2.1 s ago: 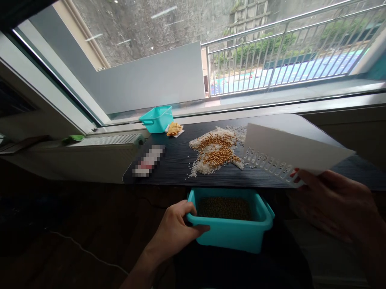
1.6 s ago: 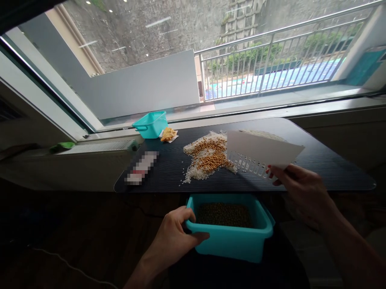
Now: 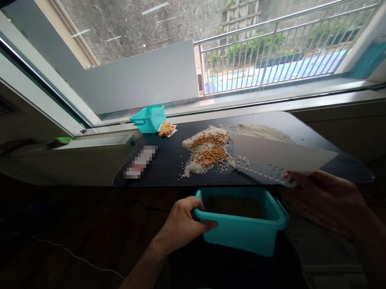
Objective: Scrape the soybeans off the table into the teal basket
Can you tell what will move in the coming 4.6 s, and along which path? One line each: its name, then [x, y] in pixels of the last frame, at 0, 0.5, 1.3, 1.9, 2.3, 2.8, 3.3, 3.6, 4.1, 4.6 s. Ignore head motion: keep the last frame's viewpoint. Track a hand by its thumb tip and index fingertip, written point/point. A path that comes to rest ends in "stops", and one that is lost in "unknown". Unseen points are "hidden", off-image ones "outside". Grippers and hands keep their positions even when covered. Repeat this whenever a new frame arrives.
white slotted plastic scraper: [275, 159] [255, 156] [250, 155] [240, 158] [232, 158] [215, 169] [266, 161] [249, 164] [287, 154] [269, 150]
teal basket with dark beans: [239, 219] [238, 219] [231, 217] [227, 216] [216, 212] [205, 210] [217, 211] [219, 213] [220, 213] [223, 214]
left hand: [214, 224]/[199, 218] [212, 224]/[197, 219] [206, 221]/[191, 218] [203, 220]/[188, 218] [195, 218]/[181, 216] [184, 218]/[171, 218] [195, 220]/[182, 219] [197, 220]/[184, 218] [200, 219]/[187, 218] [201, 219]/[188, 218]
right hand: [287, 171]/[288, 177] [267, 165]/[274, 176] [266, 166]/[268, 174] [255, 169]/[257, 176] [244, 167]/[245, 171] [230, 178]/[230, 179] [271, 180]/[269, 181] [258, 179]/[257, 179] [294, 169]/[295, 176] [273, 162]/[276, 169]

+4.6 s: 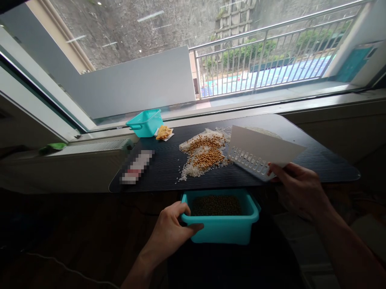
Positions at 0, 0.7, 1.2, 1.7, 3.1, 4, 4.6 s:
white slotted plastic scraper: [262, 152] [249, 156] [270, 158] [264, 161] [256, 159] [249, 159] [232, 148]
left hand: [198, 223]/[185, 222] [200, 223]/[188, 223] [200, 223]/[189, 223] [197, 225]/[187, 226] [191, 227]/[178, 226] [192, 225]/[180, 223] [192, 224]/[180, 221]
right hand: [265, 163]/[269, 170] [256, 168]/[261, 174] [280, 172]/[280, 178] [273, 174]/[273, 177] [266, 168]/[265, 171] [256, 173]/[256, 174] [240, 160]/[241, 161]

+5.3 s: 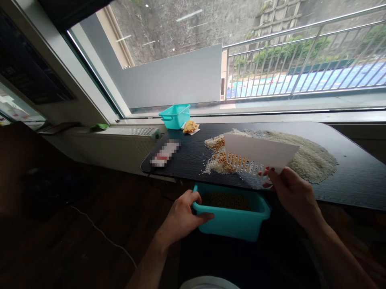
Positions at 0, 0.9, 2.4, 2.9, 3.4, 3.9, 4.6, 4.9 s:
white slotted plastic scraper: [258, 157] [277, 164] [266, 169] [267, 169] [271, 172] [268, 174] [264, 173] [276, 169]
right hand: [263, 168]/[263, 171] [283, 178]/[282, 181] [276, 183]/[274, 186] [275, 184]/[273, 185] [280, 189]/[280, 191] [278, 189]/[278, 189] [271, 188]/[270, 189] [280, 185]/[281, 188]

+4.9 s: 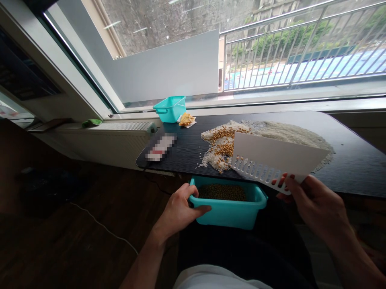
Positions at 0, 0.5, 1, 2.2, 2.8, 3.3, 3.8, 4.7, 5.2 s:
white slotted plastic scraper: [273, 160] [263, 160] [261, 164] [277, 159] [265, 160] [294, 155] [294, 158] [310, 141] [346, 124]
right hand: [277, 175]/[277, 179] [270, 174]/[270, 176] [270, 176]/[269, 178] [280, 173]/[281, 177] [271, 172]/[271, 175] [294, 169]/[298, 174] [294, 178]/[295, 183] [313, 156]/[317, 163] unknown

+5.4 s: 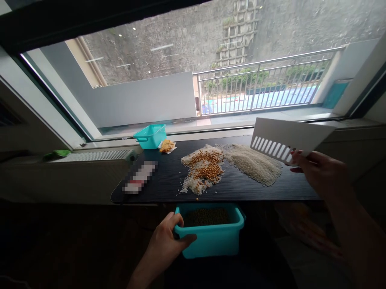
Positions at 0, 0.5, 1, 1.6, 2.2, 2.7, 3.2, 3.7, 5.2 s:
white slotted plastic scraper: [286, 140] [255, 165] [228, 175] [225, 174] [220, 177] [208, 178] [198, 179] [231, 170] hidden
right hand: [289, 152]/[291, 154] [259, 180]/[259, 182] [235, 187]/[236, 192] [234, 186]/[233, 190] [230, 189]/[229, 193] [217, 188]/[219, 194] [211, 186]/[213, 192] [241, 180]/[241, 183] unknown

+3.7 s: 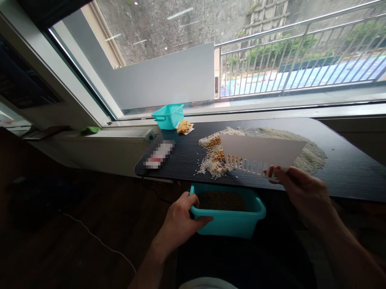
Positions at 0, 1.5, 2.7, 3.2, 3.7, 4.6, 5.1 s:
white slotted plastic scraper: [259, 156] hidden [257, 158] [258, 159] [252, 160] [240, 163] [239, 165]

